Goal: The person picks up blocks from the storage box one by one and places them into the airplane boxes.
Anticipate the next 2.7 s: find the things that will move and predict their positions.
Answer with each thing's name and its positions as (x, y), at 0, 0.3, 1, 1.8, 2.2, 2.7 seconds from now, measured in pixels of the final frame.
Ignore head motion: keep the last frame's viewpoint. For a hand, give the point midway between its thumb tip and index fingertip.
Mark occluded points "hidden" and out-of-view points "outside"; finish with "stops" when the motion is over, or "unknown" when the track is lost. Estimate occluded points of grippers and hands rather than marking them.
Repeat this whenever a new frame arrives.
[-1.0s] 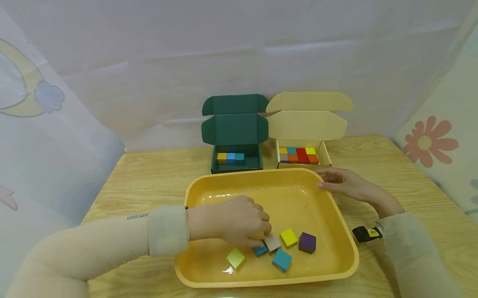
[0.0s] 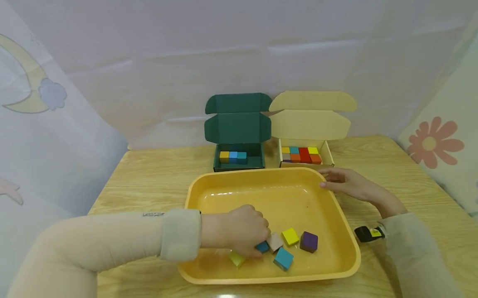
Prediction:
dark blue block: (262, 247) (263, 248) (258, 241) (258, 186) (253, 161) (248, 149)
left hand: (264, 251) (263, 249) (260, 238) (265, 187) (258, 163) (254, 151)

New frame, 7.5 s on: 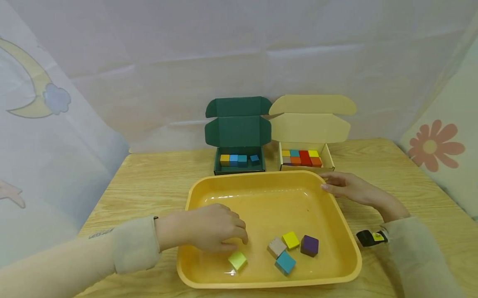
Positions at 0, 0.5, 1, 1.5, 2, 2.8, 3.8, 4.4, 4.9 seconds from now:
lime green block: (238, 261) (238, 261) (239, 261) (241, 264) (249, 255) (244, 202) (231, 164) (224, 161) (225, 164)
left hand: (245, 247) (241, 260) (243, 260) (245, 265) (253, 256) (249, 205) (237, 166) (231, 163) (231, 165)

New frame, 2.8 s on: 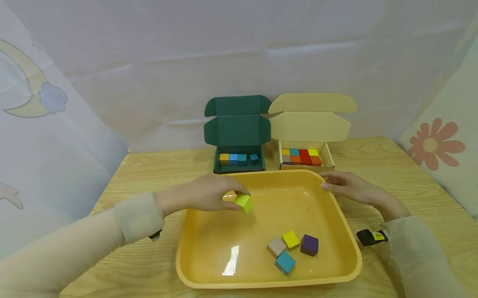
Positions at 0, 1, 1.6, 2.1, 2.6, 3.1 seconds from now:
lime green block: (243, 202) (230, 164) (224, 160) (225, 164) stops
left hand: (249, 205) (236, 166) (231, 162) (231, 165) (230, 163) (236, 159)

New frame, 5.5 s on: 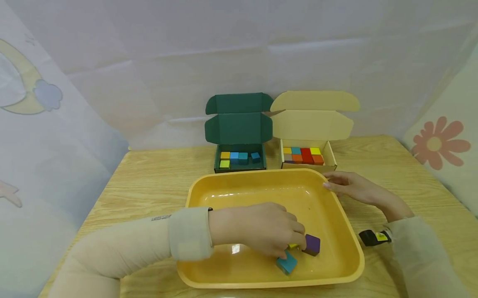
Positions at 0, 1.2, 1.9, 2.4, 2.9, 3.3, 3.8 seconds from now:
beige block: hidden hidden hidden (261, 221) (249, 185) (241, 164) (232, 156)
left hand: (299, 255) (291, 254) (288, 248) (267, 222) (257, 189) (248, 168) (240, 159)

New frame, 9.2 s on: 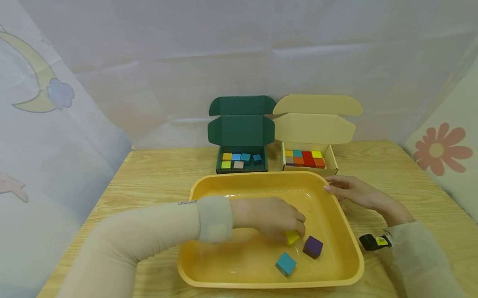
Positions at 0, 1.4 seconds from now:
yellow block: (292, 237) (262, 160)
left hand: (299, 242) (271, 161)

